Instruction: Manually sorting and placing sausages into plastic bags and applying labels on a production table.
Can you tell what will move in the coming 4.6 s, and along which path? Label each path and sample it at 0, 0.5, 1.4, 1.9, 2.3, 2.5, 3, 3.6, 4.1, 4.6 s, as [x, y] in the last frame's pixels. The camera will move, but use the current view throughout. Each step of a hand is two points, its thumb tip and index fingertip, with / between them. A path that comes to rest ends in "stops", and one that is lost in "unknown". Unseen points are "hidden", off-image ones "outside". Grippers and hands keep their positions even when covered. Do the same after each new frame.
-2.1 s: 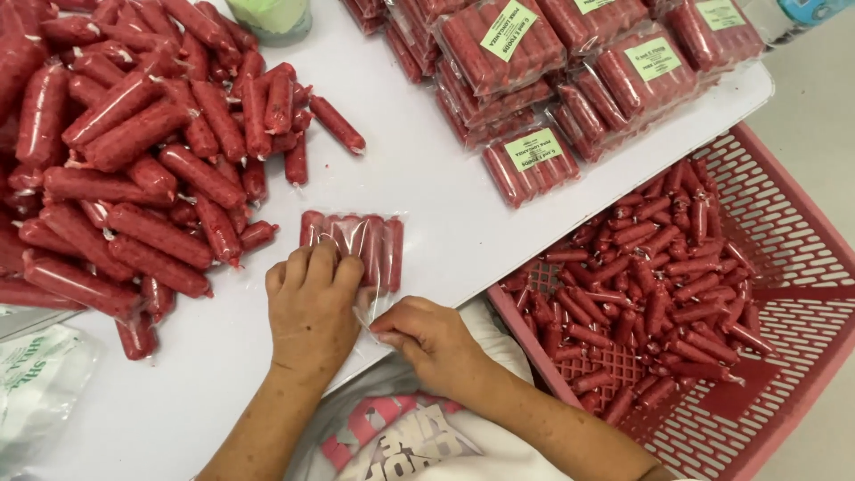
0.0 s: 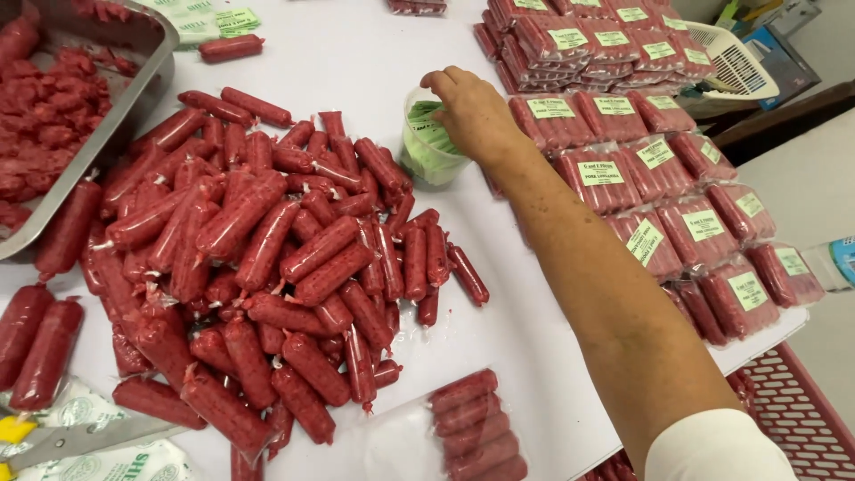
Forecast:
clear bag of sausages: [461, 430] [461, 430] [460, 446] [473, 441] [484, 433] [494, 443] outside outside [496, 472] [474, 449]
green paper label: hidden hidden outside [448, 453] [487, 436] [486, 441] [515, 475] hidden hidden hidden
right hand: [435, 118]/[424, 86] [466, 133]/[450, 126] outside/[484, 398] outside/[484, 397] outside/[473, 431] [496, 411]/[472, 388] [476, 436]/[468, 430] [585, 465]/[570, 458] [543, 425]/[554, 404] [513, 472]/[549, 369]

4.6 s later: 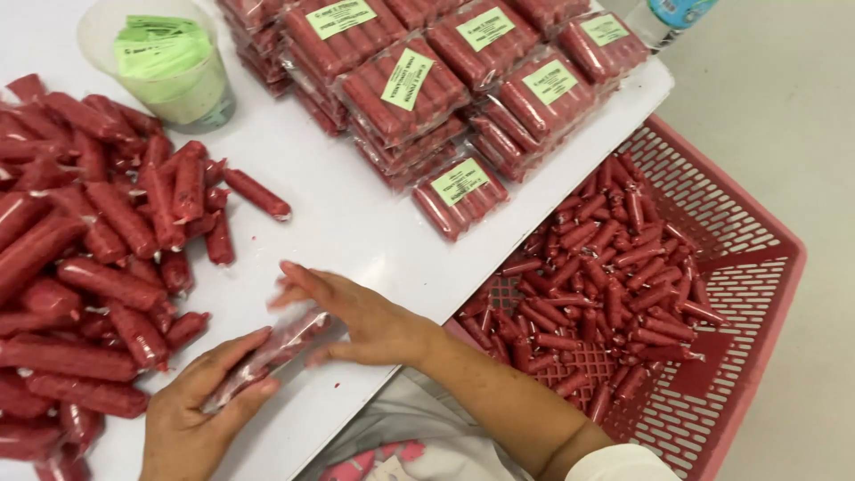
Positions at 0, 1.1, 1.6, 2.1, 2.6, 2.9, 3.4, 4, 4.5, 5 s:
clear bag of sausages: [274, 354] [448, 188] [460, 189] stops
green paper label: hidden [449, 174] [461, 187] stops
clear plastic bag: hidden hidden hidden outside [353, 254] [330, 256] [342, 248] [355, 246] [344, 243] [349, 234]
red sausage: hidden hidden hidden hidden hidden hidden [257, 333] [272, 363] stops
red sausage: hidden hidden hidden hidden hidden hidden hidden [134, 295] [213, 368] [175, 350]
left hand: [273, 392]/[259, 334] [430, 279]/[415, 288] outside outside [335, 299]/[325, 320] [141, 337]/[51, 320] [278, 356]/[262, 313] [155, 303]/[125, 269] [214, 376]/[192, 343] [173, 344]/[154, 328]
right hand: [316, 358]/[294, 252] [436, 210]/[445, 169] outside outside [354, 270]/[349, 203] [359, 301]/[354, 263] [334, 312]/[336, 303] [345, 304]/[332, 296] [359, 297]/[332, 297] [356, 302]/[336, 290]

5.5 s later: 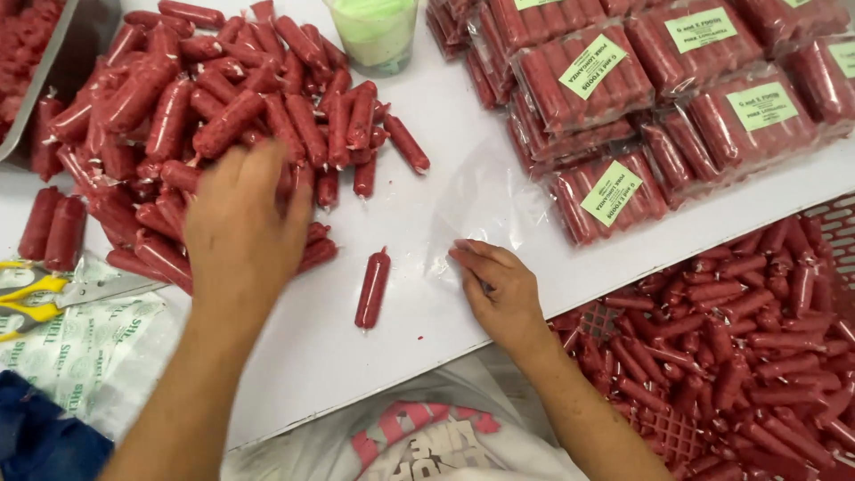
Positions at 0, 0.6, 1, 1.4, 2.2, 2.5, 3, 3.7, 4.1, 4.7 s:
clear plastic bag: [484, 214] [484, 202] [480, 209] [482, 206] [487, 205] [483, 203] [473, 202] [475, 191] [466, 192] [464, 204]
red sausage: [373, 289] [373, 289] [373, 289] [373, 289] [373, 289] [373, 289] [397, 268] [369, 262] [403, 214] [409, 323]
red sausage: [287, 174] [399, 251] [380, 268] [380, 268] [380, 268] [380, 268] [371, 241] [350, 227] [365, 191] [377, 315]
red sausage: [406, 143] [406, 143] [383, 135] [395, 269] [386, 280] [386, 280] [401, 251] hidden hidden [395, 314]
red sausage: hidden hidden hidden [360, 113] [375, 127] [340, 229] [379, 224] [423, 218] [415, 213] [429, 277]
left hand: [302, 194]/[290, 175] [404, 226]/[414, 197] [408, 182]/[412, 170] [400, 321]/[394, 278] [386, 148]/[382, 105] [351, 239]/[323, 161] [391, 285]/[401, 267] [372, 273]/[361, 236] [417, 230]/[381, 191] [404, 347]/[410, 289]
right hand: [464, 270]/[453, 253] [465, 262]/[453, 247] [470, 264]/[458, 251] [468, 266]/[455, 253] [474, 261]/[459, 248] [474, 262]/[454, 249] [462, 268]/[443, 248] [463, 268]/[443, 235] [458, 276]/[429, 250] [449, 298]/[429, 251]

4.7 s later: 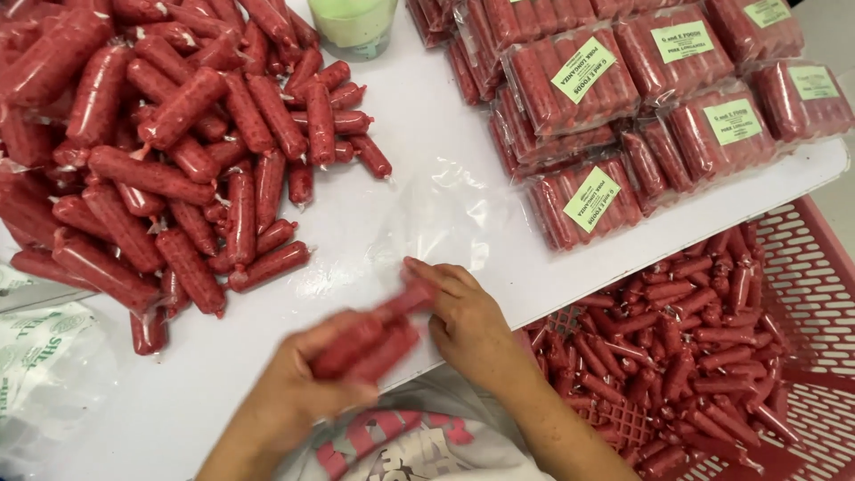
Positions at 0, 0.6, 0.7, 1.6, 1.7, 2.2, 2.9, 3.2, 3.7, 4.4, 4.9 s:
clear plastic bag: [441, 220] [448, 232] [444, 230] [378, 283] [380, 273] [373, 280] [341, 290] [345, 287] [352, 284] [366, 272] [394, 248]
red sausage: [382, 354] [411, 327] [420, 325] [407, 280] [401, 286] [397, 297] [388, 305] [388, 305] [388, 305] [388, 305] hidden
red sausage: [347, 347] hidden hidden [386, 244] [382, 243] [361, 260] [339, 242] [339, 242] [339, 242] [339, 242] hidden
red sausage: [367, 345] [400, 318] [400, 312] [401, 261] [401, 261] [380, 278] [355, 257] [355, 257] [355, 257] [355, 257] hidden
red sausage: [405, 302] hidden hidden hidden hidden hidden [378, 285] [378, 285] [378, 285] [378, 285] hidden
red sausage: hidden hidden [188, 272] [188, 272] [188, 272] [188, 272] [190, 296] [190, 307] [193, 371] [356, 291] hidden
left hand: [378, 384]/[383, 316] [411, 349]/[409, 293] [410, 348]/[417, 292] [366, 285]/[356, 246] [359, 301]/[369, 255] [374, 326]/[368, 303] [239, 299]/[189, 250] [196, 342]/[165, 284] [201, 379]/[175, 331] [344, 323]/[343, 286] [326, 286]/[297, 262]
right hand: [424, 320]/[403, 271] [453, 330]/[405, 276] [457, 335]/[402, 279] [362, 392]/[304, 355] [347, 405]/[292, 408] [414, 254]/[402, 235] [405, 277]/[380, 231] [408, 277]/[384, 233] [415, 273]/[386, 232] [425, 273]/[385, 215] [369, 344]/[368, 258]

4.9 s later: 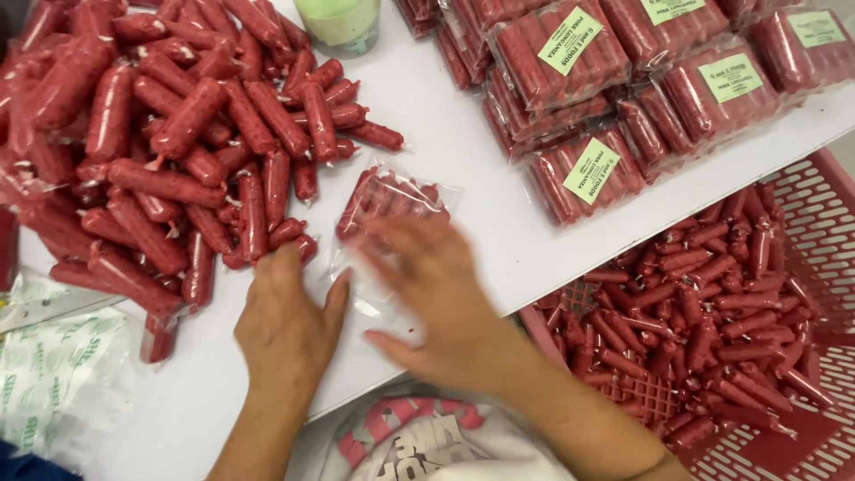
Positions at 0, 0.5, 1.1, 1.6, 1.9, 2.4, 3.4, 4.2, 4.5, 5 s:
clear plastic bag: [390, 227] [376, 224] [392, 230] [437, 219] [424, 235] [395, 247] [403, 263] stops
green paper label: hidden hidden hidden hidden hidden hidden outside outside [262, 283] [314, 289]
left hand: [334, 273]/[305, 252] [344, 315]/[335, 325] [413, 257]/[402, 241] [408, 250]/[412, 236] [406, 229]/[409, 222] [358, 271]/[306, 221] [318, 286]/[329, 270] [301, 281]/[274, 253] [267, 289]/[263, 264] [308, 296]/[301, 283]
right hand: [374, 321]/[364, 237] [371, 253]/[348, 252] [421, 311]/[414, 308] [423, 260]/[408, 246] [429, 183]/[405, 168] [408, 260]/[410, 203] outside outside [315, 270]/[251, 192] [440, 325]/[422, 208]

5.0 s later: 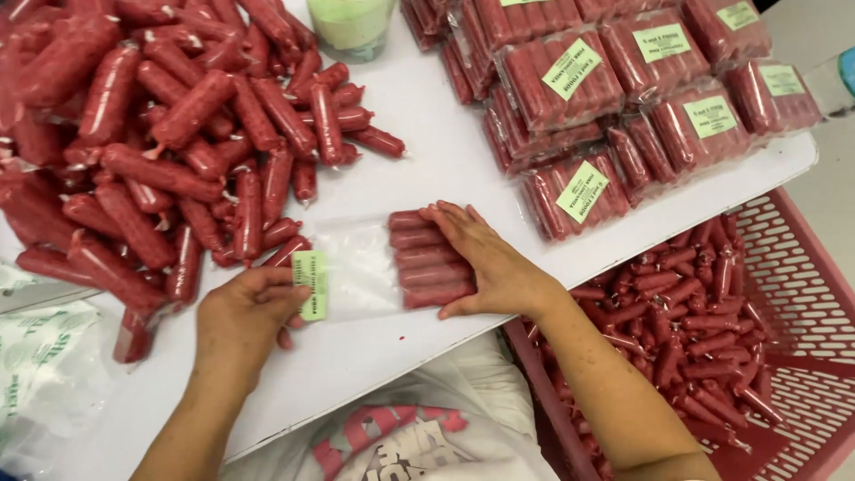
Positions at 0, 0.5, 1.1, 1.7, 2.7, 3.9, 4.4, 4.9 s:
clear plastic bag: [407, 263] [419, 264] [421, 263] [428, 260] [417, 273] [423, 279] [488, 251] [573, 181]
green paper label: [310, 285] [388, 262] [393, 271] [423, 254] [440, 260] hidden [508, 258] [596, 173]
left hand: [304, 292]/[296, 278] [383, 273]/[380, 271] [394, 272]/[383, 275] [418, 260]/[402, 262] [366, 331]/[367, 329] [377, 314]/[412, 276] [474, 268]/[472, 244] [566, 193]/[538, 220]
right hand: [439, 325]/[428, 209] [445, 318]/[431, 211] [444, 310]/[429, 213] [447, 308]/[429, 222] [378, 219]/[358, 212] [447, 260]/[475, 181] [549, 231]/[589, 173] [573, 232]/[599, 186]

